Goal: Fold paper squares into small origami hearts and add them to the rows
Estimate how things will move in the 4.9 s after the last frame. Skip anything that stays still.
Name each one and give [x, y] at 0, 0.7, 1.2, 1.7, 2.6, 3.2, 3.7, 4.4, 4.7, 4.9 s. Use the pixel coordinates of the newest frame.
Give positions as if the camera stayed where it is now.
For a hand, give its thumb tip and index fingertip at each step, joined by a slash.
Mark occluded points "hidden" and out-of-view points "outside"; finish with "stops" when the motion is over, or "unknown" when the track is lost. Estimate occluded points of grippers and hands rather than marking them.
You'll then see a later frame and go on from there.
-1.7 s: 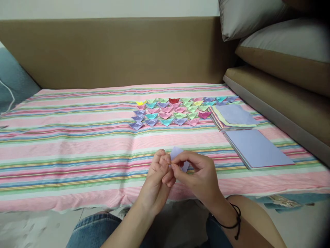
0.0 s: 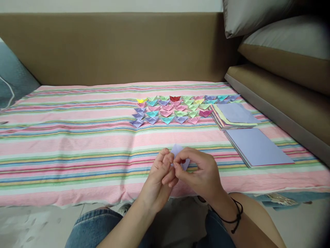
folded lavender origami paper: [179, 156] [179, 156] [179, 156] [179, 156] [180, 159] [185, 154] [183, 155] [177, 160] [173, 159] [172, 159]
left hand: [172, 159]/[169, 153] [171, 161]/[166, 152] [172, 160]/[169, 152] [149, 149]/[150, 140] [145, 154]/[144, 151] [147, 155]/[147, 153] [151, 158]/[150, 154] [176, 162]/[169, 153] [174, 159]/[169, 157] [173, 160]/[164, 153]
right hand: [180, 162]/[178, 168] [178, 162]/[175, 168] [179, 164]/[177, 169] [193, 142]/[189, 143] [182, 157]/[184, 144] [187, 152]/[190, 136] [185, 152]/[188, 136] [178, 159]/[180, 141] [175, 160]/[176, 142] [174, 160]/[177, 143]

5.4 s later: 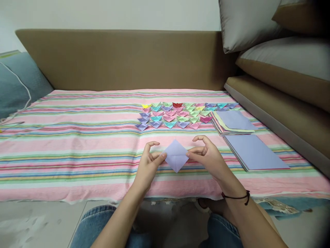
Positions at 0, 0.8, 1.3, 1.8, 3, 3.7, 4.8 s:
folded lavender origami paper: [176, 156] [184, 160] [181, 160] [182, 160] [181, 158] stops
left hand: [170, 153]/[160, 146] [175, 162]/[176, 160] [174, 156]/[170, 158] [175, 157]/[169, 161] [180, 161]/[164, 152] [179, 160]/[170, 146] [178, 159]/[169, 145]
right hand: [186, 153]/[194, 142] [184, 157]/[186, 153] [182, 153]/[180, 155] [178, 155]/[182, 156] [180, 151]/[191, 150] [180, 151]/[188, 147] [178, 152]/[178, 149]

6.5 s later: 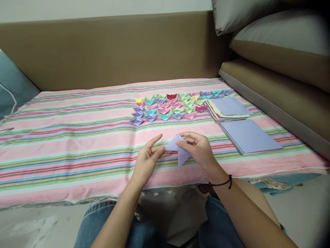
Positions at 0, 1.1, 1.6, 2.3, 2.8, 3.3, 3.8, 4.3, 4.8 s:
folded lavender origami paper: [179, 147] [176, 148] [176, 148] [175, 151] [177, 145] [165, 142] [164, 151] [166, 156] [167, 149]
left hand: [167, 147]/[162, 134] [171, 149]/[161, 140] [164, 145]/[163, 138] [175, 152]/[161, 140] [158, 141]/[163, 142] [162, 147]/[153, 138] [163, 147]/[153, 139] [161, 147]/[147, 139] [166, 148]/[159, 144]
right hand: [176, 141]/[177, 137] [174, 143]/[176, 138] [174, 143]/[176, 138] [172, 146]/[174, 141] [177, 141]/[177, 139] [177, 139]/[171, 132] [166, 152]/[167, 149] [165, 154]/[167, 155] [168, 149]/[170, 148]

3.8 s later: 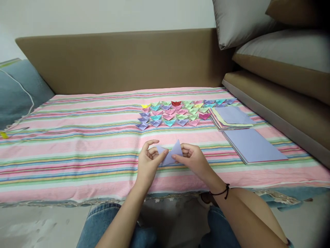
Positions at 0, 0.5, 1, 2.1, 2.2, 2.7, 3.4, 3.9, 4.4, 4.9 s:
folded lavender origami paper: [170, 155] [172, 160] [173, 154] [173, 147] [173, 148] [172, 150] [173, 151] [173, 151] [175, 154] [176, 156]
left hand: [169, 151]/[159, 143] [167, 151]/[154, 142] [172, 153]/[165, 149] [171, 153]/[168, 152] [171, 153]/[166, 152] [170, 152]/[164, 155] [172, 155]/[165, 157] [170, 152]/[170, 146] [172, 153]/[174, 149] [173, 154]/[175, 151]
right hand: [172, 156]/[173, 154] [171, 158]/[173, 160] [174, 153]/[175, 153] [178, 153]/[175, 150] [177, 153]/[173, 151] [173, 154]/[173, 152] [173, 153]/[175, 153] [173, 153]/[179, 145] [174, 151]/[173, 152] [175, 150]/[173, 153]

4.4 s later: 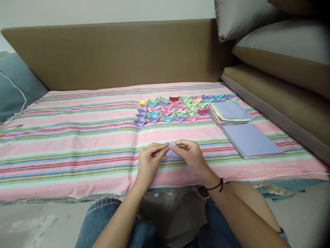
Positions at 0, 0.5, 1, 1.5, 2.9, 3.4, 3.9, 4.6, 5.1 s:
left hand: [169, 149]/[171, 145] [170, 150]/[173, 147] [175, 151]/[169, 149] [171, 147]/[167, 141] [173, 150]/[165, 143] [171, 148]/[165, 140] [164, 144]/[165, 142] [176, 152]/[164, 140] [168, 146]/[169, 143]
right hand: [171, 147]/[170, 148] [172, 145]/[171, 149] [177, 140]/[177, 145] [177, 140]/[177, 145] [175, 141]/[175, 146] [175, 141]/[175, 146] [177, 141]/[176, 144] [177, 142]/[178, 148] [179, 141]/[178, 145]

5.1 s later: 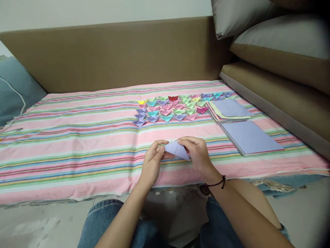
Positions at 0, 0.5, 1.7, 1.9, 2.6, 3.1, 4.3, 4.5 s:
folded lavender origami paper: [176, 149] [171, 147] [166, 141] [166, 142] [169, 146] [175, 147] [161, 137] [166, 129]
left hand: [167, 146]/[168, 143] [171, 147]/[163, 147] [169, 147]/[167, 139] [168, 147]/[167, 139] [168, 150]/[169, 140] [171, 154]/[174, 140] [158, 143]/[158, 144] [160, 144]/[159, 146]
right hand: [178, 140]/[177, 144] [177, 140]/[175, 138] [170, 150]/[166, 138] [171, 149]/[165, 139] [172, 149]/[167, 138] [175, 146]/[173, 140] [177, 140]/[175, 140] [170, 146]/[170, 142]

